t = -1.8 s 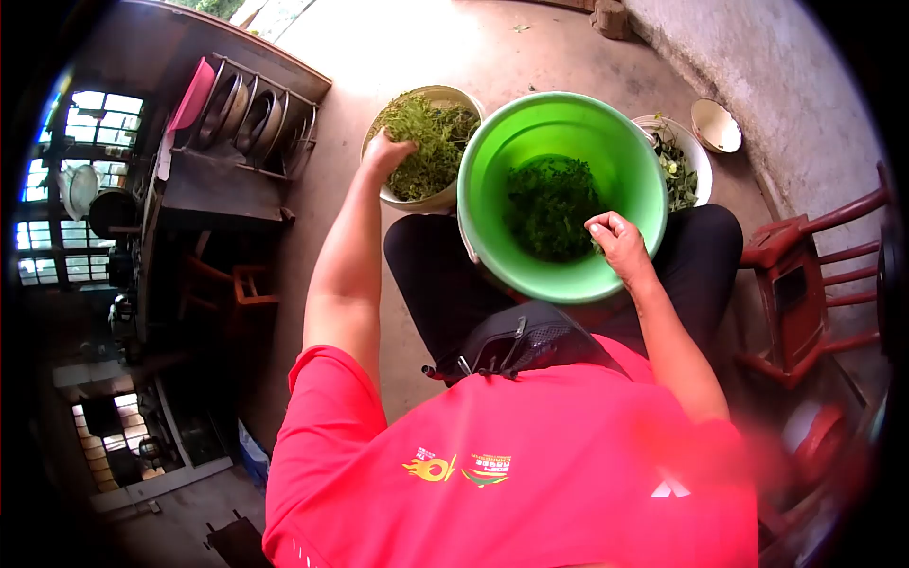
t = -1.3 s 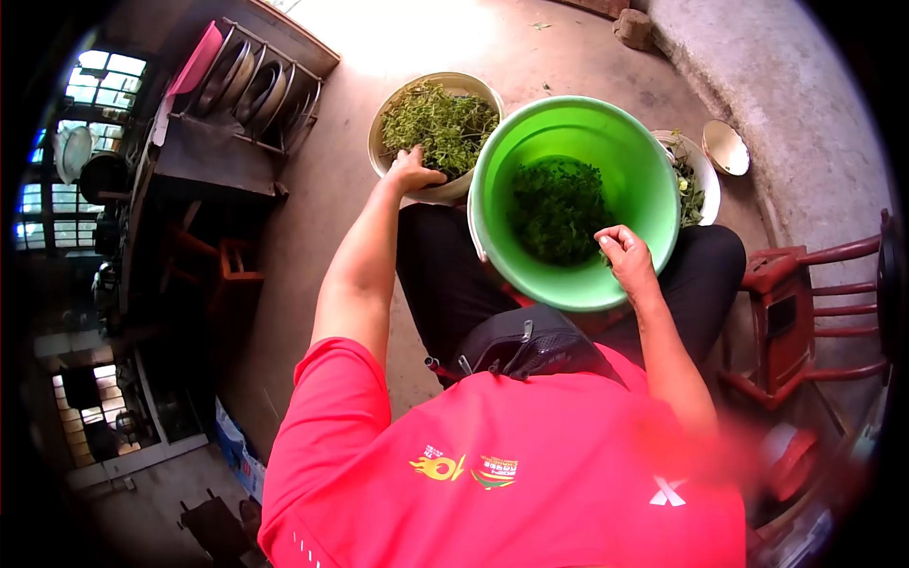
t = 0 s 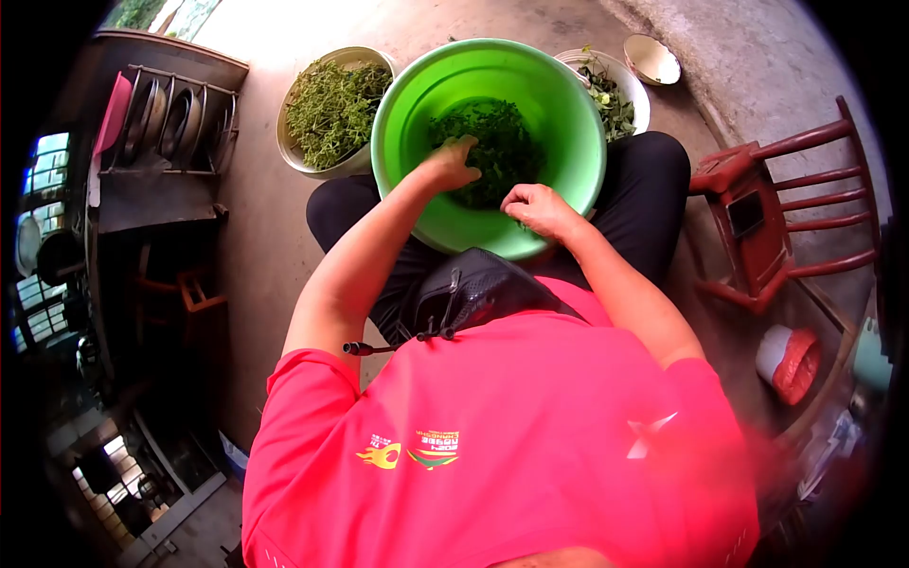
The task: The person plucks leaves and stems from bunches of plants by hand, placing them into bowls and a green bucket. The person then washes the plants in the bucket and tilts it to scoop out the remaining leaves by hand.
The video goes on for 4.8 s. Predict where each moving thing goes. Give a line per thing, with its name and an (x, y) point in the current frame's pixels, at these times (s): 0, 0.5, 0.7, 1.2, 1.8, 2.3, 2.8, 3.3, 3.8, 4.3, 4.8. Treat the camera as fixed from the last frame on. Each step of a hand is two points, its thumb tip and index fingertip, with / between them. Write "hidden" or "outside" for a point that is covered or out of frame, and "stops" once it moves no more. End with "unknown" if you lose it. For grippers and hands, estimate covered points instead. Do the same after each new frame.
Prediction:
large bunch of green berry sprigs: hidden hidden hidden (482, 159) (490, 178) (461, 181) (444, 164) (448, 173) (447, 175) (422, 159) (435, 160)
small plucked leaves: (521, 222) (584, 117) hidden hidden hidden hidden hidden hidden hidden hidden hidden
left hand: (474, 174)/(475, 137) (480, 206)/(483, 172) (478, 211)/(479, 189) (481, 180)/(477, 141) (476, 189)/(480, 179) (434, 166)/(441, 159) (394, 144)/(414, 135) (420, 132)/(433, 140) (416, 136)/(431, 141) (388, 132)/(396, 126) (388, 124)/(406, 125)
right hand: (510, 209)/(506, 210) (591, 108)/(585, 101) (610, 81)/(621, 71) (578, 144)/(582, 135) (579, 145)/(585, 135) (578, 141)/(588, 131) (592, 129)/(604, 111) (484, 145)/(482, 134) (493, 148)/(494, 138) (513, 110)/(509, 107) (485, 139)/(490, 132)

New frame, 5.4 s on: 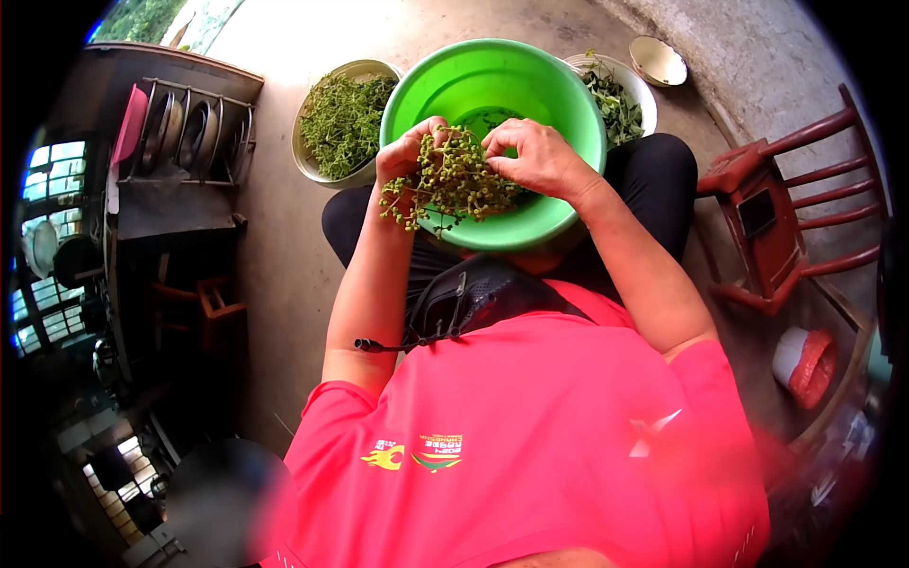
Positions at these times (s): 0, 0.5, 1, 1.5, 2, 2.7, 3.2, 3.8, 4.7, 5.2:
large bunch of green berry sprigs: (449, 177) (451, 180) (455, 180) (287, 121) (337, 115) hidden hidden hidden hidden hidden
small plucked leaves and stems: hidden hidden (521, 126) (555, 142) (551, 145) (555, 146) (554, 148) (555, 148) (554, 147) hidden
left hand: (417, 133)/(429, 144) (406, 144)/(425, 150) (411, 141)/(426, 147) (244, 139)/(261, 101) (326, 122)/(326, 119) (293, 150)/(292, 145) (307, 124)/(315, 139) (299, 137)/(295, 140) (307, 143)/(302, 137) (320, 137)/(318, 136)
right hand: (493, 163)/(499, 160) (508, 142)/(505, 144) (522, 125)/(516, 128) (563, 137)/(559, 142) stops

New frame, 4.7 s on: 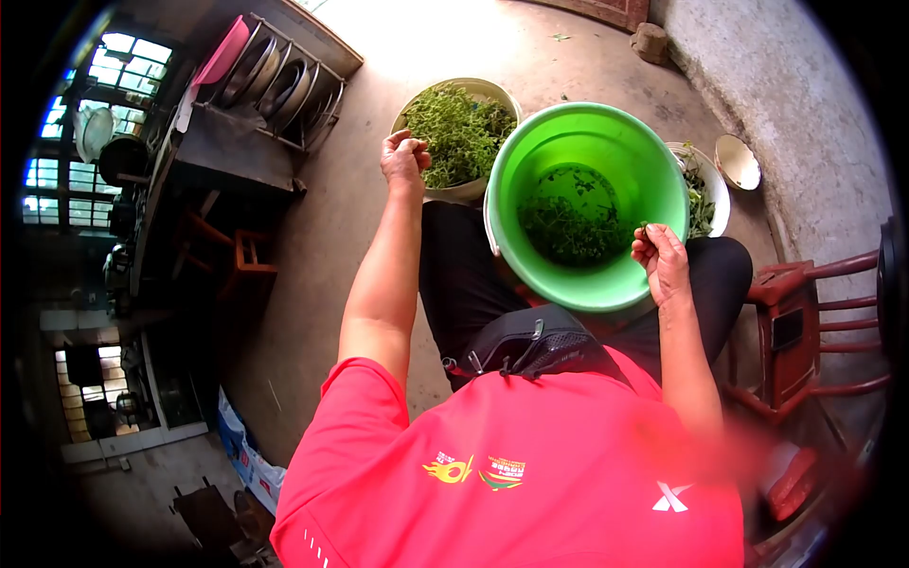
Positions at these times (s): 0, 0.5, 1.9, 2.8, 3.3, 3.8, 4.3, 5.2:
bunch of green berry sprigs: hidden hidden hidden hidden hidden hidden (566, 223) (606, 203)
small plucked leaves and stems: (643, 227) hidden (623, 237) (605, 244) (687, 209) hidden hidden hidden
left hand: (414, 141)/(410, 133) (428, 140)/(425, 138) (408, 146)/(405, 142) (493, 189)/(490, 187) (579, 249)/(588, 237) (534, 224)/(539, 219) (532, 227)/(538, 221) (563, 232)/(565, 234)

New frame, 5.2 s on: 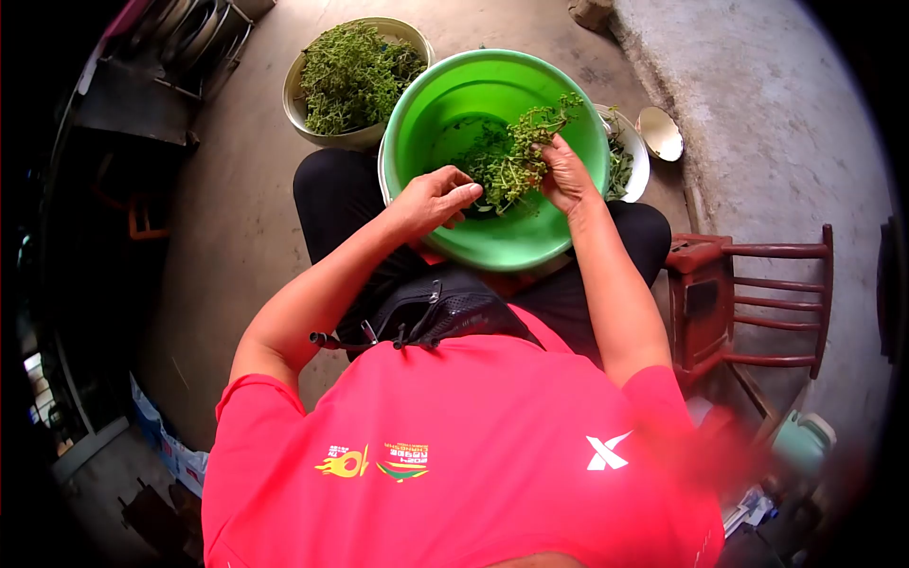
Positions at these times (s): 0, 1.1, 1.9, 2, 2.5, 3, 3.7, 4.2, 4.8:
bunch of green berry sprigs: (518, 158) (462, 173) (463, 174) (468, 178) (462, 175) (488, 195) (475, 180) (341, 4) (332, 75)
green leaf with stem: hidden hidden hidden hidden (529, 161) (519, 143) (539, 150) (525, 185) (542, 172)
left hand: (469, 185)/(470, 188) (447, 150)/(456, 136) (429, 150)/(452, 130) (433, 151)/(457, 132) (433, 152)/(459, 132) (506, 190)/(511, 171) (491, 171)/(477, 174) (359, 17)/(348, 10) (380, 86)/(355, 65)
right hand: (533, 144)/(530, 127) (513, 175)/(509, 158) (517, 171)/(521, 160) (499, 170)/(506, 163) (574, 153)/(570, 158) (560, 122)/(558, 124) (548, 150)/(550, 149) (537, 188)/(539, 187) (552, 172)/(550, 173)

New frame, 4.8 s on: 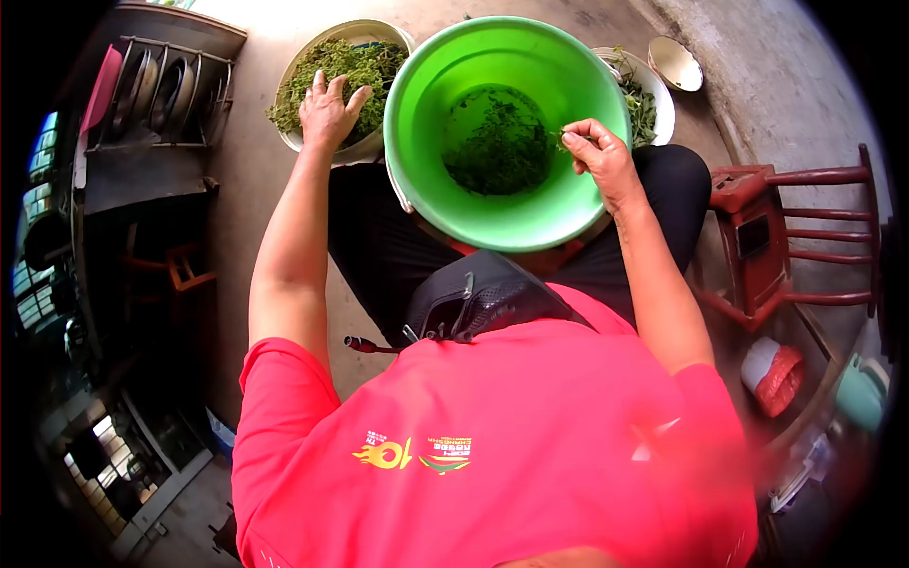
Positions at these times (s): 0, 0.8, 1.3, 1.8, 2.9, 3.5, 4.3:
small bunch of green berry sprigs: hidden hidden hidden (501, 164) (465, 135) (450, 133) (453, 129)
left hand: (367, 90)/(336, 76) (406, 148)/(400, 122) (412, 153)/(411, 124) (408, 150)/(406, 124) (424, 122)/(460, 112) (403, 129)/(455, 113) (420, 127)/(443, 105)
right hand: (567, 135)/(566, 137) (582, 83)/(579, 69) (503, 173)/(497, 119) (506, 155)/(504, 147) (524, 135)/(524, 128) (495, 157)/(504, 135) (549, 168)/(544, 145)

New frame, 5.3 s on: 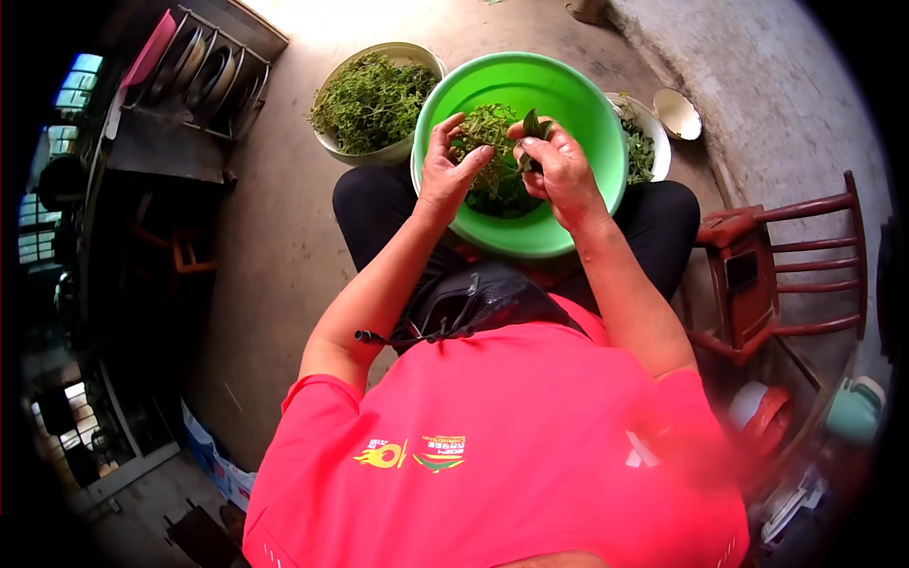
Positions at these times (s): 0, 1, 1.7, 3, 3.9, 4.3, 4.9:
green plastic bucket: (520, 153) (520, 153) (520, 153) (520, 158) (552, 162) (559, 159) hidden
small bunch of green berry sprigs: (484, 142) (459, 130) (368, 105) hidden hidden hidden hidden
dark green leaf sprig: (533, 136) (569, 173) (565, 190) hidden hidden hidden hidden
left hand: (486, 150)/(461, 117) (432, 129)/(440, 117) (382, 123)/(379, 98) (426, 153)/(430, 124) (467, 148)/(478, 117) (477, 141)/(490, 112) unknown
right hand: (525, 144)/(513, 136) (560, 176)/(560, 170) (557, 194)/(553, 187) (612, 106)/(616, 93) (519, 197)/(519, 172) (497, 196)/(493, 171) (535, 155)/(543, 138)

